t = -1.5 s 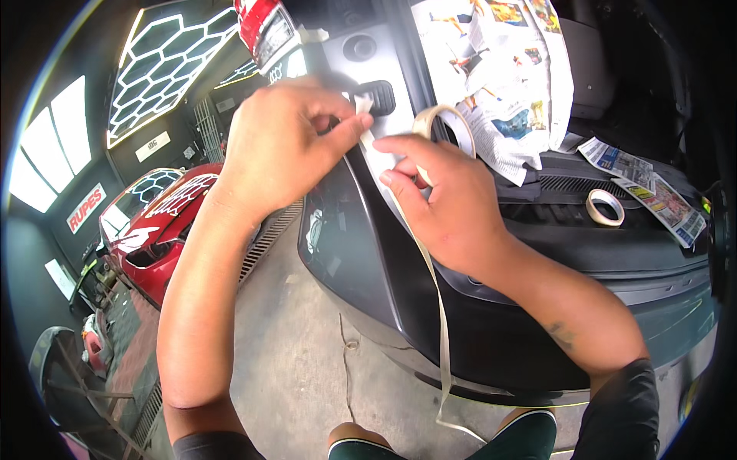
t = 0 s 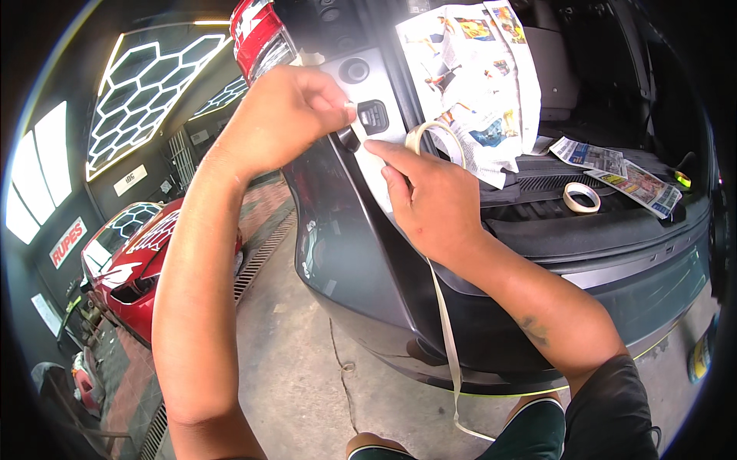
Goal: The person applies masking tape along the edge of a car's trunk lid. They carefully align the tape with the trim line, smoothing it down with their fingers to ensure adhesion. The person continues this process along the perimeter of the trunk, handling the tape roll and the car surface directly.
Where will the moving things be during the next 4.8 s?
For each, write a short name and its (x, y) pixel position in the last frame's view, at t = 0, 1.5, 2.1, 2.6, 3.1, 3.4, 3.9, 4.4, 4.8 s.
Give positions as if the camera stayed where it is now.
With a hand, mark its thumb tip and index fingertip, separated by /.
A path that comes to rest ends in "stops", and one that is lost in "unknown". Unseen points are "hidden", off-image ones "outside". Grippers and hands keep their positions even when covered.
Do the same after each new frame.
masking tape roll: (435, 149) (418, 144) (417, 144) (424, 138) (421, 134) (417, 134) (419, 133) (420, 134) (431, 145)
left hand: (350, 114)/(333, 116) (329, 120)/(316, 112) (299, 104)/(317, 91) (296, 151)/(328, 135) (304, 150)/(328, 136) (309, 153)/(327, 141) (305, 149)/(333, 139) (307, 149)/(341, 140) (310, 153)/(345, 144)
right hand: (391, 171)/(371, 148) (371, 178)/(347, 145) (369, 179)/(348, 152) (374, 174)/(362, 164) (377, 180)/(361, 162) (374, 175)/(361, 162) (380, 181)/(359, 157) (383, 175)/(356, 158) (389, 189)/(371, 170)

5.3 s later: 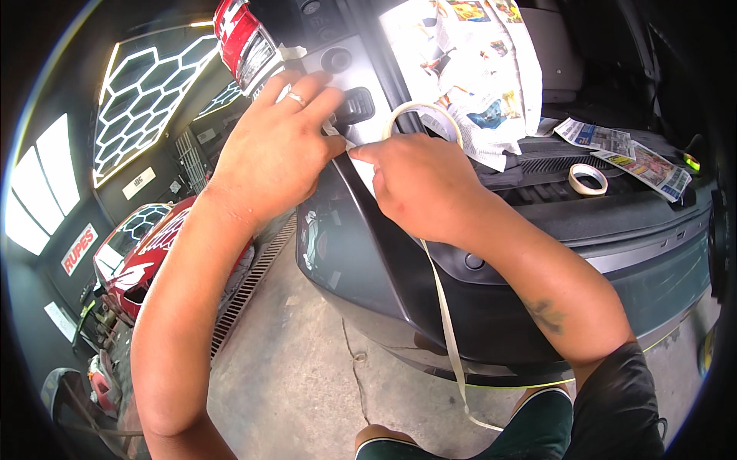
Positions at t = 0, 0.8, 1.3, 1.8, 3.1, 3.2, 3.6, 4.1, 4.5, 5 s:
masking tape roll: (423, 130) (421, 132) (420, 136) (415, 140) (400, 65) (394, 60) (394, 59) (404, 68) stops
long strip of masking tape: (438, 278) (434, 283) (438, 284) (434, 282) (422, 262) (419, 259) (419, 251) (422, 256) stops
left hand: (310, 158)/(336, 142) (307, 153)/(341, 142) (314, 144)/(340, 140) (323, 151)/(346, 143) (310, 84)/(309, 77) (301, 65)/(300, 59) (288, 78)/(290, 67) (292, 80)/(293, 70) stops
right hand: (380, 175)/(365, 158) (377, 176)/(361, 163) (383, 189)/(369, 178) (381, 192)/(363, 173) (339, 111)/(344, 111) (334, 105)/(342, 104) (332, 104)/(340, 104) (334, 118)/(343, 112) (337, 119)/(346, 117) (338, 120)/(338, 111)

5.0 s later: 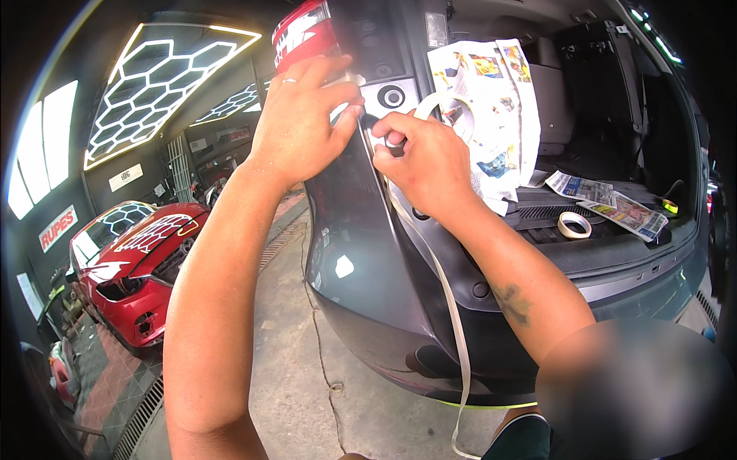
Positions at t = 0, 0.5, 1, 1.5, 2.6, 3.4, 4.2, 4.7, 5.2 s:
masking tape roll: (444, 116) (469, 198) (472, 172) (461, 180) (472, 171) (504, 125) (479, 136) (442, 137) (452, 139)
long strip of masking tape: (444, 284) (447, 303) (460, 297) (462, 300) (475, 289) (442, 294) (448, 296) stops
left hand: (350, 108)/(351, 97) (348, 116)/(348, 100) (370, 177)/(374, 171) (364, 173)/(372, 171) (369, 178)/(376, 173) (326, 120)/(328, 110) (329, 289)/(317, 275) (354, 400)/(343, 392) (362, 421)/(348, 409)
right hand: (380, 151)/(380, 143) (416, 251)/(414, 220) (437, 211)/(433, 209) (434, 190)/(432, 198) (451, 182)/(448, 192) (447, 157)/(448, 156) (396, 167)/(410, 155) (390, 180)/(395, 177) (389, 177)/(391, 174)

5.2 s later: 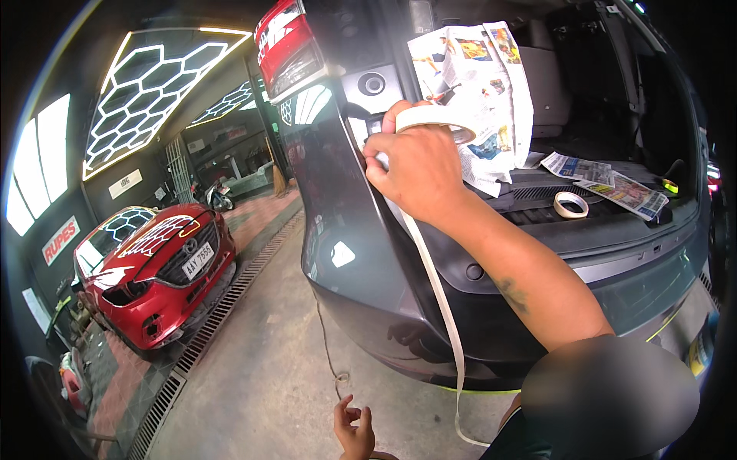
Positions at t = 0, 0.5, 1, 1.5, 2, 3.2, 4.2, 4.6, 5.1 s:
masking tape roll: (435, 122) (436, 127) (447, 124) (460, 148) (448, 176) (444, 181) (452, 172) (445, 163) (440, 154)
left hand: (365, 410)/(350, 398) (372, 410)/(356, 396) (370, 413)/(355, 400) (379, 320)/(370, 321) (351, 157)/(367, 151) (359, 156)/(367, 160) (351, 126)/(351, 118) (346, 141)/(352, 124) (348, 142)/(350, 129)
right hand: (374, 163)/(376, 160) (376, 159)/(380, 157) (382, 150)/(381, 147) (399, 180)/(398, 174) (384, 199)/(386, 184) (388, 203)/(391, 194) (397, 196)/(390, 179) (410, 181)/(385, 172) (413, 180)/(387, 177)

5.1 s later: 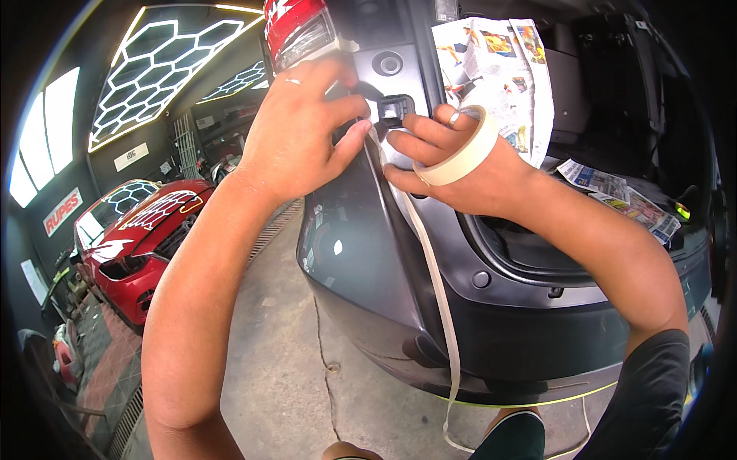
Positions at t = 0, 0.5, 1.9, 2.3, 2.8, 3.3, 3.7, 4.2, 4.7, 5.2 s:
masking tape roll: (457, 147) (471, 171) (455, 185) (471, 170) (458, 180) (458, 178) (458, 178) stops
long strip of masking tape: (438, 282) (439, 291) (447, 309) (437, 305) (443, 309) stops
left hand: (357, 125)/(360, 111) (356, 126)/(358, 112) (362, 175)/(376, 170) (362, 176)/(373, 176) (362, 178)/(371, 178) (366, 183)/(377, 183) (369, 177)/(379, 175) (346, 154)/(363, 147) (360, 168)/(372, 163) (348, 143)/(366, 137)
right hand: (425, 173)/(397, 168) (406, 213)/(416, 195) (413, 230)/(413, 224) (417, 218)/(416, 214) (414, 229)/(411, 223) (420, 228)/(416, 219) (425, 228)/(419, 222) (429, 226)/(402, 203) (426, 228)/(406, 207) (419, 228)/(401, 197)

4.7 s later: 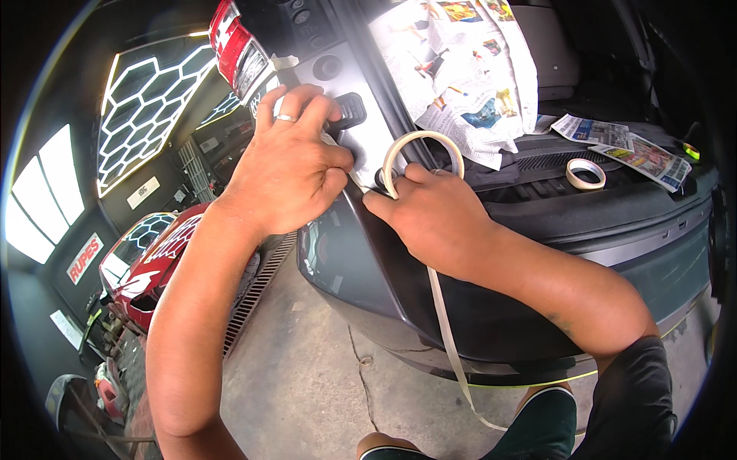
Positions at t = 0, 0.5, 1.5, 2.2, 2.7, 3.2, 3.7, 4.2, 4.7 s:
masking tape roll: (424, 163) (421, 162) (441, 170) (440, 188) stops
long strip of masking tape: (438, 293) (433, 291) (430, 291) (445, 310) (445, 309) (447, 310) (448, 308) (448, 307) (443, 303)
left hand: (322, 174)/(336, 166) (304, 154)/(323, 143) (326, 182)/(346, 161) (328, 208)/(350, 193) (339, 204)/(352, 196) (344, 213)/(359, 206) (346, 213)/(359, 207) (349, 213)/(361, 210) (354, 215)/(365, 212)
right hand: (405, 216)/(382, 199) (398, 217)/(374, 191) (405, 240)/(397, 212) (411, 252)/(410, 243) (418, 252)/(413, 245) (417, 249)/(398, 224) (419, 249)/(405, 231) stops

